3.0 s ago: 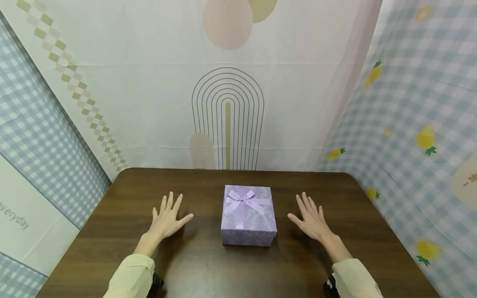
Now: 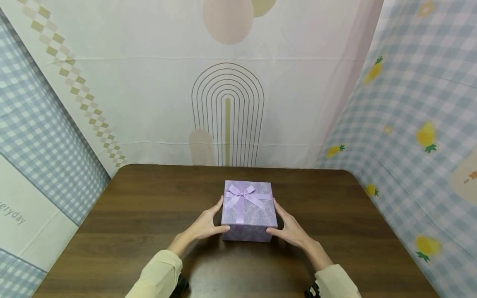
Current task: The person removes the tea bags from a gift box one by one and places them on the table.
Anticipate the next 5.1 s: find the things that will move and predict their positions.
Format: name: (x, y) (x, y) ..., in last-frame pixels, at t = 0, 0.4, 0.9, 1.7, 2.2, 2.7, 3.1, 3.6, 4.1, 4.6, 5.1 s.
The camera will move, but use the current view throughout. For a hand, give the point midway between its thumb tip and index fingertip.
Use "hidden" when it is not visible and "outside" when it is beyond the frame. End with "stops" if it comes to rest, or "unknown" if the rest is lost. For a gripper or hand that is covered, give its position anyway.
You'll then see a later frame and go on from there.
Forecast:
purple gift box lid with bow: (248, 204) (250, 201) (250, 197) (229, 191) (203, 191) (177, 196) (165, 207) (169, 214) (172, 218) stops
left hand: (228, 211) (228, 208) (229, 204) (208, 200) (183, 202) (156, 207) (144, 219) (149, 226) (153, 229) (154, 231) (153, 226)

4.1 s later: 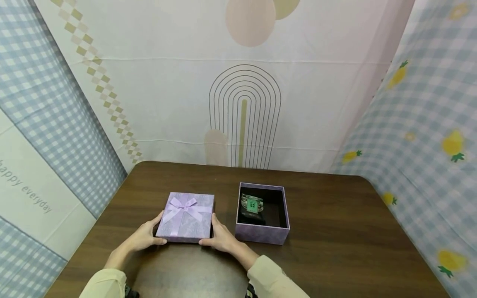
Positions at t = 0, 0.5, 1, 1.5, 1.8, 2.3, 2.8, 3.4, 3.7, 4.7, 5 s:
left hand: (168, 226) (168, 228) (168, 223) (183, 211) (194, 209) (218, 207) (240, 209) (243, 212) stops
right hand: (209, 226) (208, 228) (206, 224) (208, 211) (225, 201) (255, 194) (259, 202) (257, 210) (256, 210) (253, 205) (256, 202)

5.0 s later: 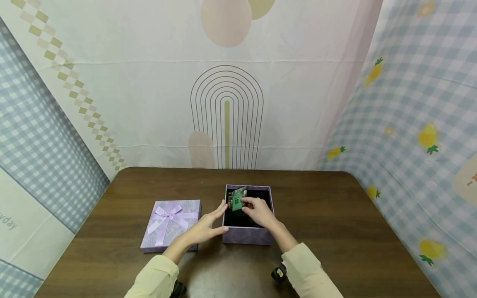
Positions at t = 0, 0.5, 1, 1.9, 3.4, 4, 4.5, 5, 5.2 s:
green tea bag packet: (238, 201) (242, 195) (261, 186) (293, 189) (284, 204) stops
right hand: (243, 204) (250, 198) (270, 190) (301, 193) (296, 201) (279, 188) (253, 190) (244, 199) (245, 200)

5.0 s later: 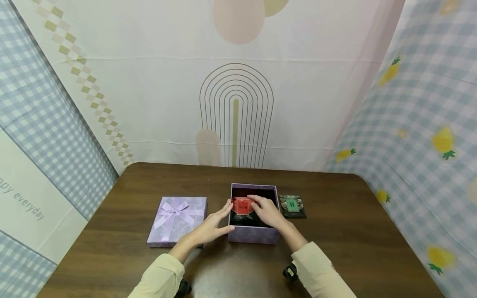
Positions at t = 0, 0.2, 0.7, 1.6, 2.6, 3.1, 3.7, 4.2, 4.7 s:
red tea bag packet: (243, 209) (243, 209) (243, 208) (242, 206) (241, 203) (241, 202) (242, 200) (244, 199) (248, 198)
right hand: (250, 199) (251, 200) (250, 207) (248, 207) (244, 207) (245, 204) (249, 201) (251, 200) (255, 198)

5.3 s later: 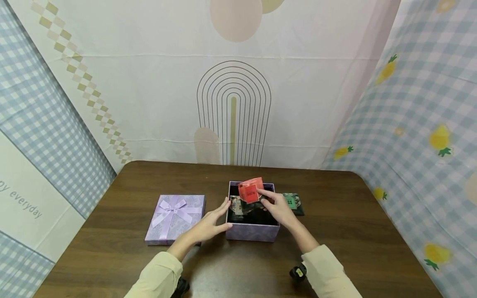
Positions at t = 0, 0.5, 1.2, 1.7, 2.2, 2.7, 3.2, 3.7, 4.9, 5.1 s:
red tea bag packet: (252, 194) (260, 194) (278, 192) (293, 194) (305, 199) (318, 203) stops
right hand: (260, 195) (269, 195) (289, 193) (304, 195) (317, 200) (330, 203) (329, 204) (327, 205) (323, 199) (317, 197)

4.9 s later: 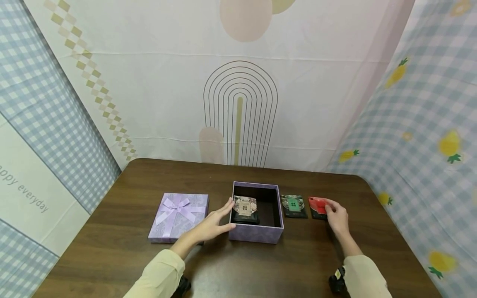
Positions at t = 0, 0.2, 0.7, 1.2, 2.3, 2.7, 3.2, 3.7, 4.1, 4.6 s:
right hand: (328, 202) (321, 200) (302, 195) (289, 189) (261, 191) (255, 200) (252, 205) (251, 212) (250, 209) (245, 205)

